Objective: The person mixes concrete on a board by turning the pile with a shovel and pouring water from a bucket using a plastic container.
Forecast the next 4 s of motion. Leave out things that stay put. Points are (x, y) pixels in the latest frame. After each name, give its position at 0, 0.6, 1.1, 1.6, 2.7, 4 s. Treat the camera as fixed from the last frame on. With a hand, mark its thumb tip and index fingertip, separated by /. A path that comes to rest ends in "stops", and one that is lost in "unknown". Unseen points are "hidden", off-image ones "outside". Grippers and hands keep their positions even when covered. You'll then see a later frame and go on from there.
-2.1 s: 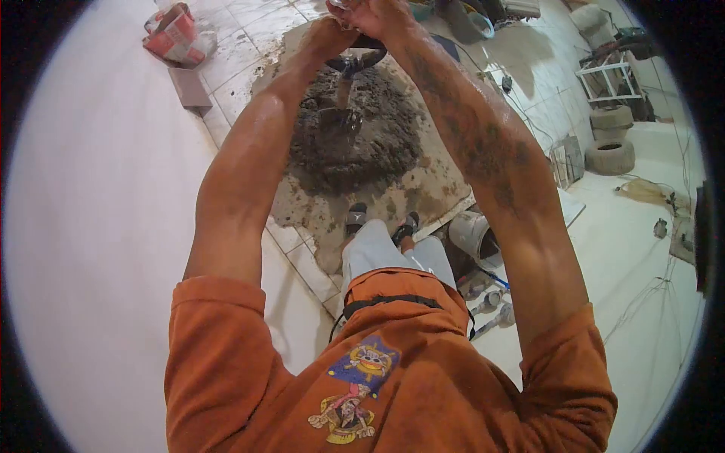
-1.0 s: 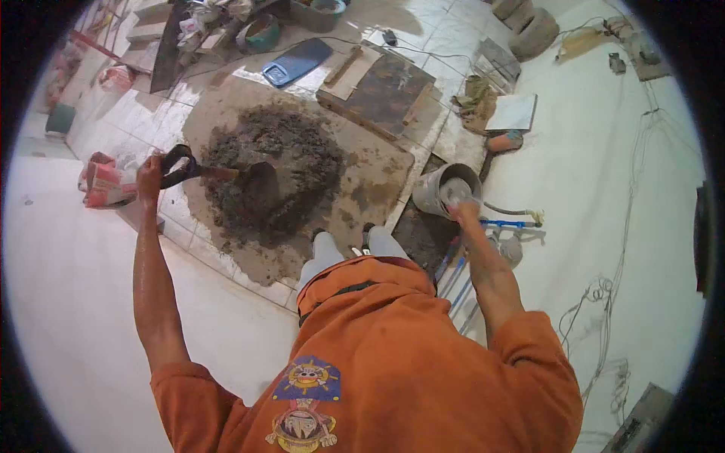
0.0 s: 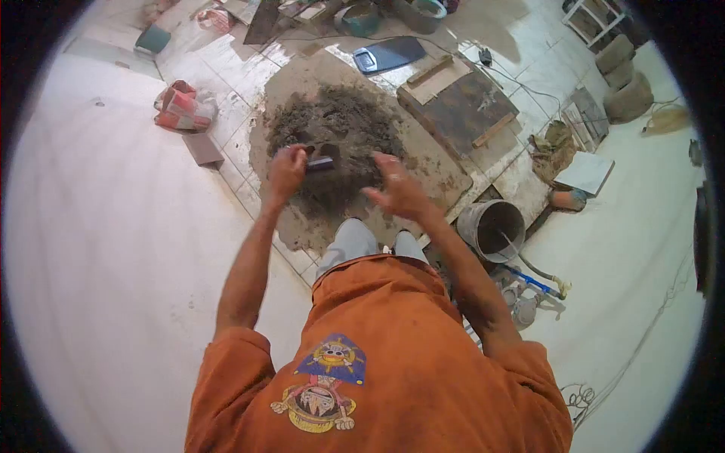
shovel with wooden shaft and black D-grip: (321, 159) (254, 170) (248, 171) (201, 182) (190, 207) (417, 300)
left hand: (300, 151)/(301, 147) (273, 234)/(279, 235) (279, 308)/(282, 308) (261, 288)/(265, 290) (261, 272)/(267, 275) (421, 279)/(421, 281)
right hand: (376, 190)/(384, 158) (269, 201)/(270, 181) (260, 183)/(259, 163) (200, 196)/(212, 182) (187, 245)/(202, 221) (438, 377)/(435, 379)

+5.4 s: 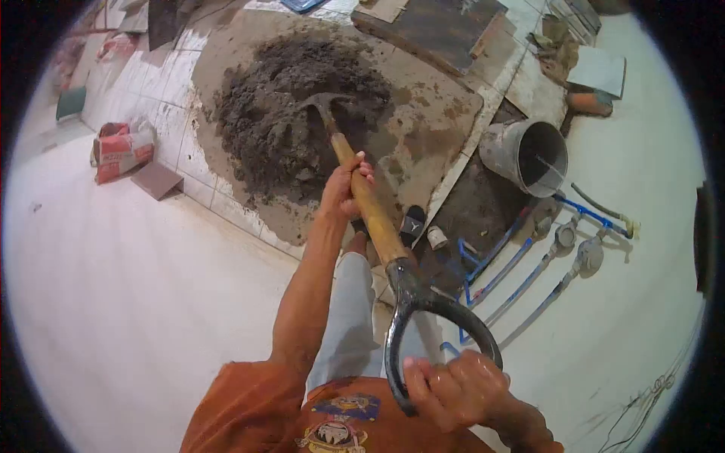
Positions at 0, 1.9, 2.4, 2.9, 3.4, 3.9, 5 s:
shovel with wooden shaft and black D-grip: (357, 181) (387, 226) (370, 234) (369, 218) (380, 222) (390, 230) (462, 239)
left hand: (359, 151)/(357, 158) (368, 199)/(370, 200) (342, 204)/(329, 208) (352, 189)/(331, 191) (372, 198)/(357, 197) (383, 205)/(373, 203) (453, 209)/(453, 215)
right hand: (418, 356)/(417, 341) (479, 299)/(480, 297) (463, 308)/(464, 303) (489, 327)/(481, 323) (480, 312)/(474, 317) (491, 320)/(478, 324) (536, 319)/(535, 319)

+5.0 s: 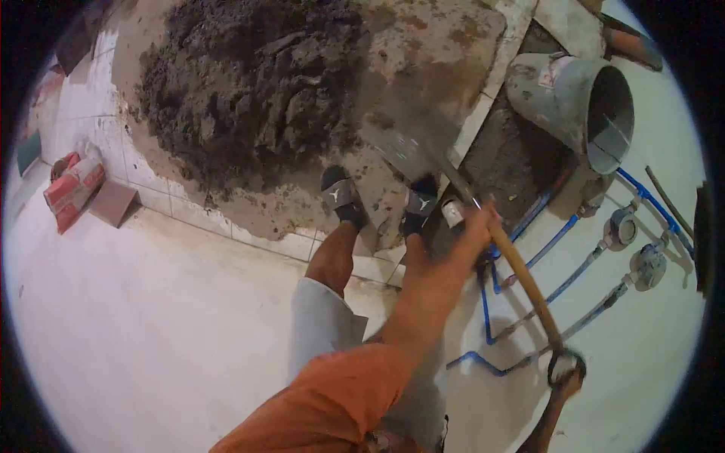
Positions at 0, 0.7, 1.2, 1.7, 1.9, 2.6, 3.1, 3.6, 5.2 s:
shovel with wooden shaft and black D-grip: (498, 238) (214, 330) (261, 437) outside (573, 321) (473, 82) (239, 242) (316, 412) outside
left hand: (483, 190)/(483, 198) (253, 157)/(255, 166) (280, 240)/(285, 253) (368, 232)/(383, 246) (476, 125)/(476, 136) (392, 38)/(397, 43) (271, 98)/(280, 112) (291, 188)/(306, 199) outside
right hand: (583, 355)/(581, 352) outside outside unknown

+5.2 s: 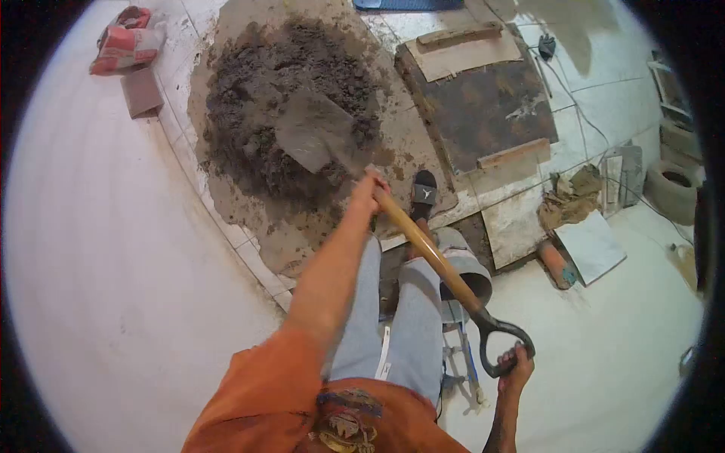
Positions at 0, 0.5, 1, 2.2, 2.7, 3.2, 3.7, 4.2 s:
shovel with wooden shaft and black D-grip: (402, 221) (479, 228) (393, 149) (299, 193) (336, 199) (371, 202) (502, 223) (426, 198)
left hand: (375, 173)/(376, 180) (473, 201)/(473, 206) (356, 104)/(352, 110) (309, 154)/(314, 164) (333, 163)/(340, 172) (365, 169)/(366, 175) (484, 188)/(484, 192) (384, 167)/(385, 170)
right hand: (522, 344)/(520, 343) (552, 330)/(557, 327) (541, 311)/(555, 301) (422, 403)/(427, 393) (446, 386)/(460, 375) (489, 347)/(493, 340) (601, 350)/(603, 345) (526, 238)/(528, 236)

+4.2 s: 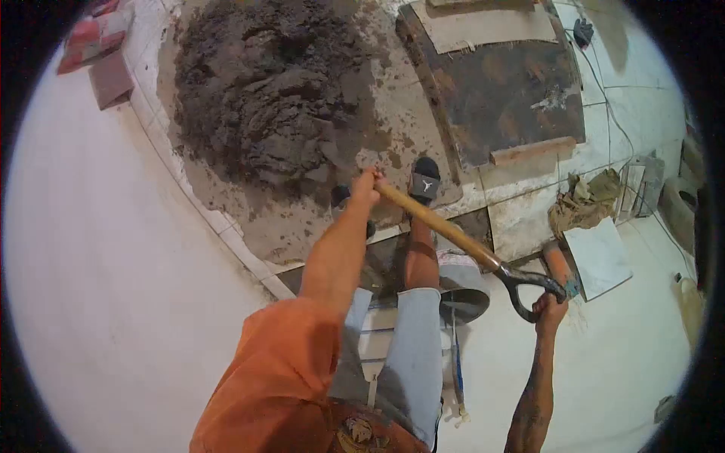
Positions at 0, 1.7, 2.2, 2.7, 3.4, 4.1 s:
shovel with wooden shaft and black D-grip: (425, 215) (502, 261) (358, 254) (217, 403) (272, 344) (208, 308)
left hand: (375, 164)/(376, 167) (491, 227)/(492, 228) (314, 132)/(315, 143) (241, 261)/(248, 270) (281, 248)/(291, 256) (258, 201)/(271, 212)
right hand: (539, 286)/(541, 280) (565, 371)/(573, 367) outside/(535, 443) outside outside outside

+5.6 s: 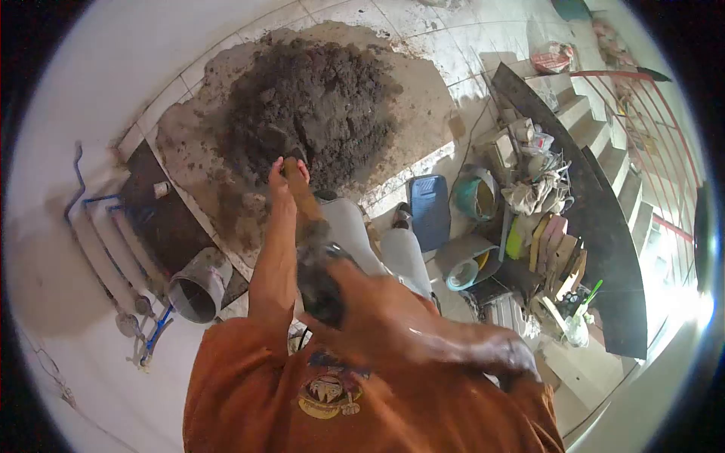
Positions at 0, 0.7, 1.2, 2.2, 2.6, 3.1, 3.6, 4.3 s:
shovel with wooden shaft and black D-grip: (301, 195) (442, 231) (406, 206) (427, 182) (486, 121) (424, 147) (435, 159) (414, 177)
left hand: (280, 158)/(292, 160) (428, 214)/(427, 215) (406, 192)/(405, 193) (396, 145)/(395, 150) (454, 93)/(448, 93) (430, 150)/(433, 156) (442, 165)/(441, 170) (398, 161)/(400, 167)
right hand: (319, 292)/(311, 267) (504, 287)/(502, 288) (478, 281)/(476, 282) (507, 244)/(506, 242) (519, 147)/(523, 129) (489, 256)/(484, 234) (501, 275)/(495, 262) (461, 251)/(451, 234)

